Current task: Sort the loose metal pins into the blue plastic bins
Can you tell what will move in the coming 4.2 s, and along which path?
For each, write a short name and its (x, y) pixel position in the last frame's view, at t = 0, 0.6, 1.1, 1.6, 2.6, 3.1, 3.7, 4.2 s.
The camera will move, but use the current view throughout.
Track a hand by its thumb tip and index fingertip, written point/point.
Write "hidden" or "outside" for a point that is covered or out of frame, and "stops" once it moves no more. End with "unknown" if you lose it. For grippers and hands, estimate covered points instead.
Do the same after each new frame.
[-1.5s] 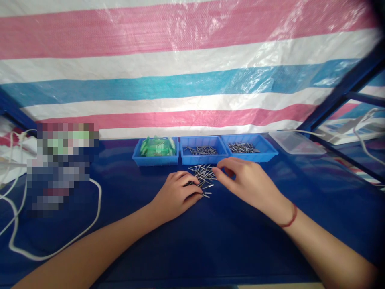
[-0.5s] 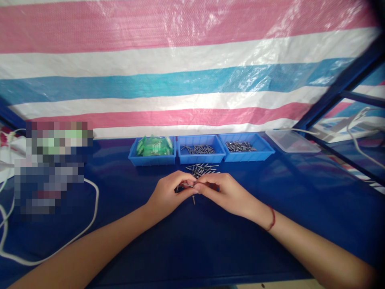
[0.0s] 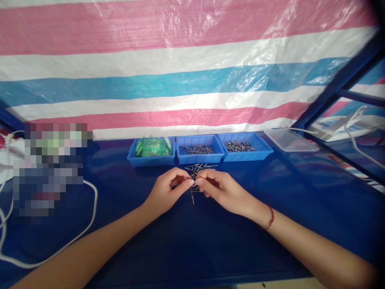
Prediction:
silver metal pin: (192, 180) (192, 180) (195, 179) (242, 136) hidden hidden hidden hidden
silver metal pin: hidden hidden hidden hidden (198, 188) (194, 179) (193, 183) (190, 180)
silver metal pin: (192, 197) (192, 197) (192, 197) (199, 192) (203, 192) stops
left hand: (192, 183)/(190, 181) (192, 183)/(190, 183) (190, 181)/(190, 182) (199, 199)/(200, 185) (190, 190)/(200, 188) (191, 186)/(199, 181) (195, 187)/(195, 187) (190, 182)/(190, 183)
right hand: (198, 182)/(199, 190) (196, 184)/(195, 189) (199, 182)/(199, 184) (243, 140)/(242, 138) (202, 193)/(200, 191) (196, 181)/(195, 182) stops

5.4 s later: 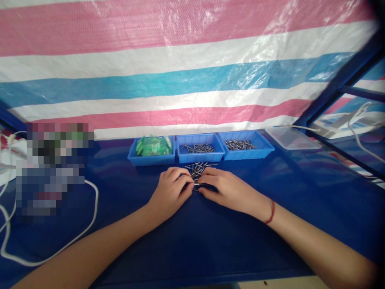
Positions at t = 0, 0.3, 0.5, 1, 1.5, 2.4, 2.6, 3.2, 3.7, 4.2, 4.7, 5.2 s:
silver metal pin: (196, 184) (195, 180) (196, 179) (195, 179) (193, 177) (232, 142) hidden hidden hidden hidden hidden hidden
silver metal pin: hidden hidden hidden hidden hidden hidden hidden (193, 180) (193, 180) (195, 179) (194, 177) (234, 143)
left hand: (192, 185)/(193, 185) (190, 182)/(192, 183) (193, 185)/(195, 184) (195, 186)/(198, 185) (191, 180)/(193, 180) (196, 191)/(197, 192) (196, 191)/(196, 192) (191, 182)/(192, 177) (191, 182)/(191, 181) (190, 180)/(192, 180) (191, 181)/(192, 178) (185, 194)/(174, 187)
right hand: (202, 191)/(199, 192) (201, 181)/(199, 183) (199, 179)/(200, 181) (197, 179)/(200, 181) (198, 179)/(197, 180) (235, 144)/(233, 145) (210, 170)/(210, 173) (198, 186)/(198, 190) (197, 186)/(195, 190) (198, 184)/(199, 187) (204, 174)/(205, 178) (238, 142)/(241, 140)

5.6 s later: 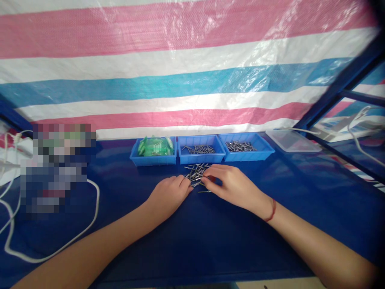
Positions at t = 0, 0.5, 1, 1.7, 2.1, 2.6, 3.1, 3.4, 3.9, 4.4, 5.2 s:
silver metal pin: (196, 184) (195, 181) (194, 180) (193, 178) (210, 157) hidden hidden hidden hidden hidden hidden
silver metal pin: hidden hidden hidden hidden hidden (162, 191) (191, 177) (194, 179) (195, 181) (195, 177) (246, 132)
left hand: (189, 189)/(184, 190) (192, 184)/(189, 186) (193, 184)/(194, 184) (190, 181)/(190, 181) (190, 181)/(189, 172) (166, 195)/(159, 193) (190, 177)/(189, 180) (195, 181)/(193, 182) (197, 186)/(195, 189) (193, 181)/(190, 183) (194, 187)/(195, 178)
right hand: (205, 180)/(205, 183) (201, 181)/(199, 185) (199, 179)/(201, 183) (200, 180)/(199, 183) (216, 160)/(214, 164) (231, 149)/(229, 143) (198, 183)/(194, 181) (198, 180)/(198, 182) (199, 181)/(201, 184) (201, 179)/(201, 181) (250, 137)/(249, 137)

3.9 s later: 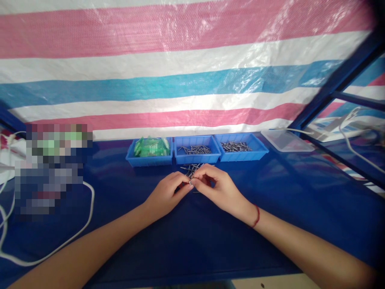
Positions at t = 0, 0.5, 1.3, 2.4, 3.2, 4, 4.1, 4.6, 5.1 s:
silver metal pin: (190, 181) (190, 178) (240, 133) hidden hidden hidden hidden hidden hidden
silver metal pin: hidden hidden hidden (183, 174) (191, 178) (189, 177) (189, 177) (239, 136) hidden
left hand: (192, 186)/(190, 190) (188, 182)/(186, 183) (189, 187)/(190, 178) (179, 174)/(180, 177) (189, 182)/(192, 184) (186, 180)/(187, 181) (185, 180)/(186, 181) (193, 193)/(193, 185) (192, 191)/(192, 193)
right hand: (194, 182)/(196, 185) (196, 179)/(195, 182) (244, 138)/(243, 138) (195, 179)/(192, 169) (194, 178)/(194, 180) (196, 179)/(194, 181) (195, 179)/(193, 183) (243, 140)/(242, 143) (204, 177)/(205, 182)

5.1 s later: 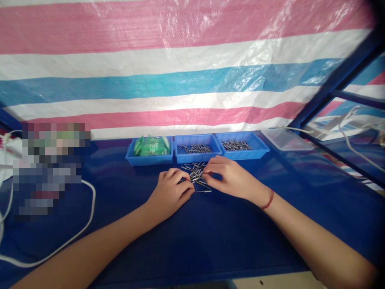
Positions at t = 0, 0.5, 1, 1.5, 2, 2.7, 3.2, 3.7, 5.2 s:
silver metal pin: (203, 191) (201, 187) (192, 180) (192, 181) (192, 178) (239, 134) hidden hidden hidden
left hand: (193, 191)/(193, 192) (193, 190)/(194, 182) (188, 180)/(190, 181) (188, 180)/(191, 181) (187, 180)/(190, 180) (185, 185)/(185, 176) (185, 180)/(185, 180) (185, 181)/(185, 179) (192, 185)/(191, 187)
right hand: (206, 176)/(207, 181) (207, 190)/(209, 193) (196, 184)/(195, 187) (195, 185)/(192, 187) (198, 181)/(197, 182) (240, 138)/(238, 136) (217, 157)/(213, 154) (201, 176)/(198, 176) (197, 179)/(195, 180)

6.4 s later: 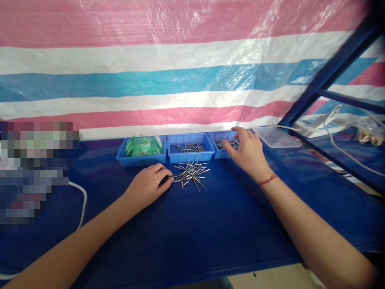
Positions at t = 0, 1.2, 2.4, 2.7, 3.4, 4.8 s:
silver metal pin: (176, 177) (183, 179) (204, 148) (229, 139) hidden hidden
left hand: (173, 180)/(172, 178) (182, 183)/(182, 184) (176, 183)/(174, 175) (175, 184)/(174, 185) (178, 180)/(180, 183) (180, 181)/(181, 180)
right hand: (227, 142)/(233, 129) (188, 179)/(187, 183) (211, 152)/(209, 156) (232, 139)/(232, 139) (186, 181)/(187, 185) (187, 183)/(184, 187)

